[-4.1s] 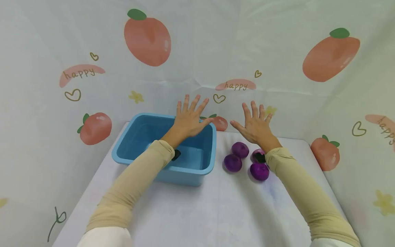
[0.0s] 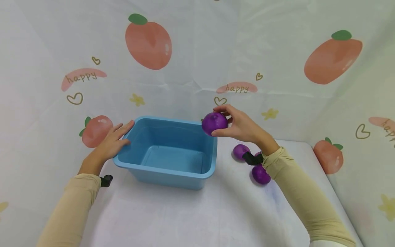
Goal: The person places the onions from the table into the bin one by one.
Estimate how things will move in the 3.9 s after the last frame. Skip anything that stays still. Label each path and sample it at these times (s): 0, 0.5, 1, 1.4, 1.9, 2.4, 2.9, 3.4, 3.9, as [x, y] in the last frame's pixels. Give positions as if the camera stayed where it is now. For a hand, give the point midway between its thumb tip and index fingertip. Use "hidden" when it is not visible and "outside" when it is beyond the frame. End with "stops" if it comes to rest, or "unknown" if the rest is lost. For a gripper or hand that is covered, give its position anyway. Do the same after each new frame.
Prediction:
dark purple onion: [214, 123] [183, 120] [156, 129] [146, 136] [149, 148] [152, 149] [156, 150] stops
right hand: [212, 123] [179, 119] [152, 127] [142, 134] [146, 146] [149, 148] [150, 145] [144, 143] [156, 123]

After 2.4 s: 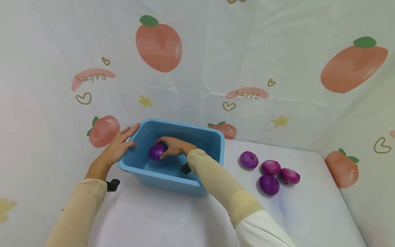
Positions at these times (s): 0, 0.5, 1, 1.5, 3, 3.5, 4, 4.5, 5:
light purple onion: [249, 160] [249, 160] [249, 160] [249, 160] [249, 160] [244, 161] [245, 156] [244, 142] [230, 123]
right hand: [155, 151] [156, 148] [150, 146] [163, 126] [245, 151] [238, 160] [241, 155] [237, 138] [226, 116]

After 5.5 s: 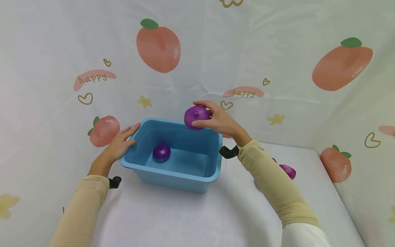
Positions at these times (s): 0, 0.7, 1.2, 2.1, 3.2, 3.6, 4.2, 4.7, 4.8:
light purple onion: [197, 117] [160, 134] [155, 146] [152, 161] [158, 166] stops
right hand: [192, 113] [154, 131] [152, 142] [149, 159] [152, 138] [180, 124] [237, 127] [266, 146] [268, 149]

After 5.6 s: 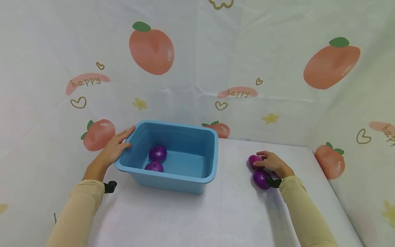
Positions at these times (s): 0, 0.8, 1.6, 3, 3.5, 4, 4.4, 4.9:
round magenta onion: [256, 162] [254, 147] [235, 133] [169, 133] [163, 139] [167, 146] [173, 151] [174, 152]
right hand: [255, 160] [252, 145] [231, 131] [162, 133] [157, 136] [162, 145] [168, 152] [169, 150]

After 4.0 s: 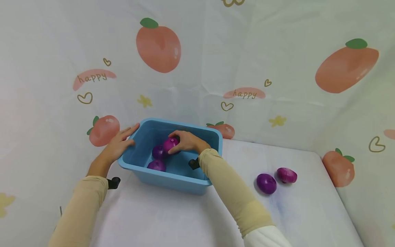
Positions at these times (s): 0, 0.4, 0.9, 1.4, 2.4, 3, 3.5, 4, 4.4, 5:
round magenta onion: [171, 145] [177, 151] [177, 151] [176, 160] stops
flat magenta onion: [287, 175] [287, 175] [287, 175] [287, 175] [287, 175] [287, 175] [287, 175] [286, 175] [286, 173] [272, 156]
right hand: [166, 144] [172, 151] [172, 150] [171, 149] [220, 131] [279, 154] [285, 170] [282, 172] [282, 170] [269, 153]

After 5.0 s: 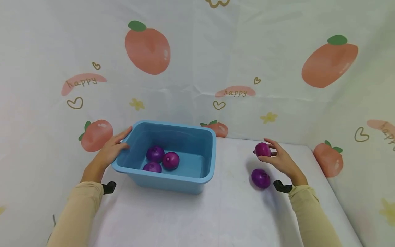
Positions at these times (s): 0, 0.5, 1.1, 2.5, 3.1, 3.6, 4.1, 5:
flat magenta onion: [263, 151] [243, 138] [202, 131] [159, 149] [163, 163] [163, 165] [173, 174] [173, 174]
right hand: [262, 149] [244, 138] [198, 130] [154, 149] [157, 165] [157, 165] [157, 161] [197, 134]

